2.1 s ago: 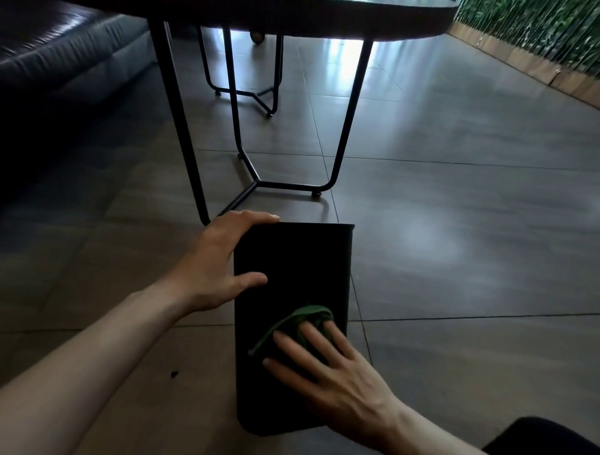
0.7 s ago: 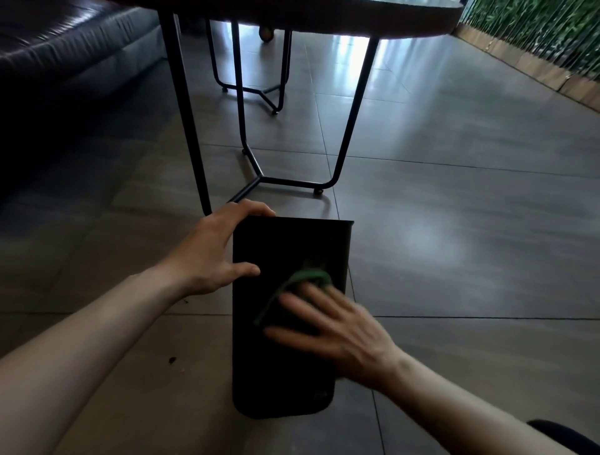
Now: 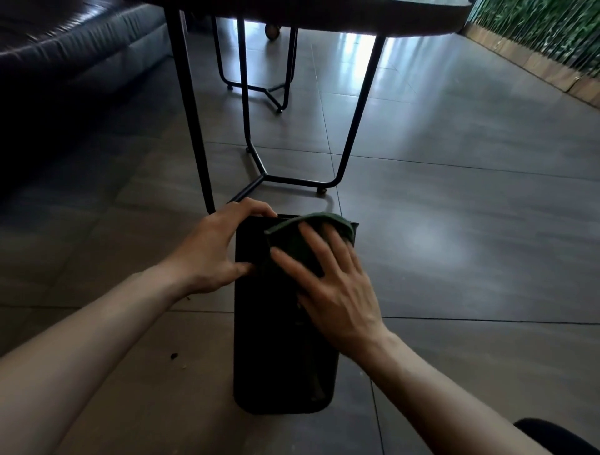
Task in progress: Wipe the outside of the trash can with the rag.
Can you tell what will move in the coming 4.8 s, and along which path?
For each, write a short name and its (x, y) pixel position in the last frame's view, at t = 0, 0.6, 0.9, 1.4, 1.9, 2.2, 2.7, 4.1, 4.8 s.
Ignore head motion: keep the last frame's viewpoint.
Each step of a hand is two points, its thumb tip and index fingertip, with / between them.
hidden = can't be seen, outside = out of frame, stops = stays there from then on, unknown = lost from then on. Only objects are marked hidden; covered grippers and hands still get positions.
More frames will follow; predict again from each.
black trash can: (289, 312) (291, 312) (292, 310) (297, 307) (300, 305) (298, 305) (300, 306) (305, 305) (307, 304)
green rag: (307, 240) (292, 272) (300, 286) (302, 298) (293, 359) (321, 229) (322, 234) (301, 353) (320, 266)
left hand: (263, 266)/(275, 218) (261, 271)/(275, 221) (259, 273)/(273, 218) (266, 272)/(279, 220) (266, 273)/(283, 221) (269, 268)/(284, 216) stops
right hand: (291, 281)/(281, 243) (287, 313)/(263, 296) (299, 328)/(269, 315) (307, 340)/(271, 328) (298, 389)/(275, 394) (311, 262)/(298, 234) (319, 269)/(300, 240) (309, 378)/(283, 383) (324, 303)/(298, 280)

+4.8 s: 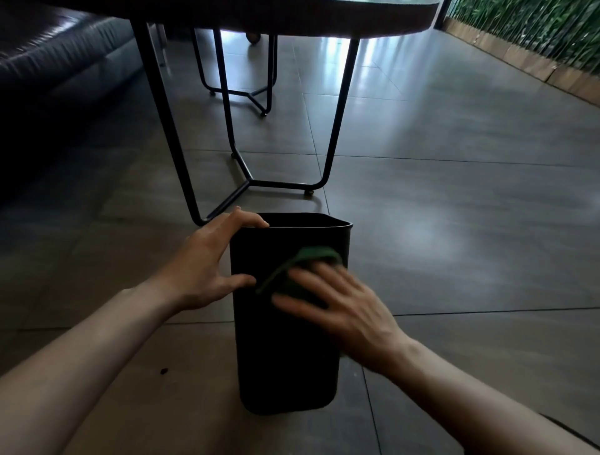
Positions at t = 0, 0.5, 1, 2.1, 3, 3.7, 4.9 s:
black trash can: (289, 312) (288, 310) (289, 312) (289, 312) (292, 312) (293, 311) (271, 314)
green rag: (302, 272) (304, 289) (302, 289) (304, 254) (318, 262) (304, 328) (360, 278)
left hand: (253, 281)/(264, 227) (255, 281)/(265, 227) (255, 283)/(264, 228) (258, 278)/(265, 224) (259, 282)/(268, 226) (258, 283)/(266, 227) (229, 272)/(247, 223)
right hand: (309, 309)/(279, 289) (313, 322)/(283, 306) (308, 323)/(278, 306) (301, 291)/(285, 261) (315, 300)/(300, 268) (309, 359)/(281, 341) (338, 285)/(324, 256)

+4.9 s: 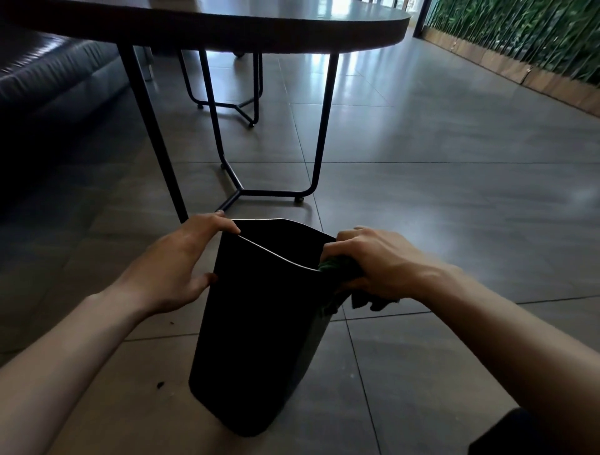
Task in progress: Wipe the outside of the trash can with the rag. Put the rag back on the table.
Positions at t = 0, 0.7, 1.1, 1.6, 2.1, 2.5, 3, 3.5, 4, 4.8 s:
black trash can: (266, 321) (296, 289) (285, 288) (269, 288) (271, 283) stops
green rag: (349, 280) (285, 290) (283, 294) (357, 281) (349, 234) (249, 207) (257, 218) (244, 12) hidden hidden
left hand: (221, 280)/(237, 232) (266, 310)/(253, 224) (234, 328)/(235, 225) (213, 339)/(219, 232) (252, 291)/(240, 194) (262, 246)/(242, 173) (228, 246)/(245, 206) (182, 53)/outside unknown
right hand: (327, 287)/(313, 260) (277, 287)/(273, 265) (284, 305)/(279, 269) (339, 264)/(346, 253) (345, 213)/(343, 204) (262, 210)/(262, 183) (276, 234)/(279, 202) (281, 45)/(294, 5) unknown

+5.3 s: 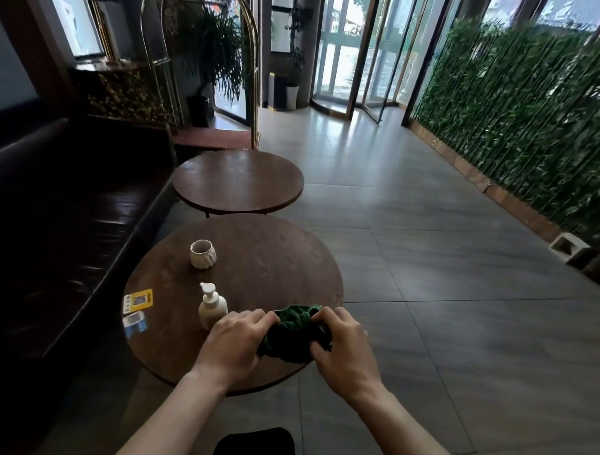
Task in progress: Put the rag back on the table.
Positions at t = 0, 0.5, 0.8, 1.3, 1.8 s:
green rag: (295, 332) (292, 294) (296, 291) (293, 300) (294, 303)
left hand: (256, 356)/(274, 333) (261, 313)/(275, 294) (269, 306)/(279, 297) (293, 313)/(289, 289) (287, 315)/(288, 293)
right hand: (311, 342)/(308, 322) (305, 298)/(301, 287) (310, 294)/(308, 283) (300, 314)/(294, 290) (302, 315)/(295, 297)

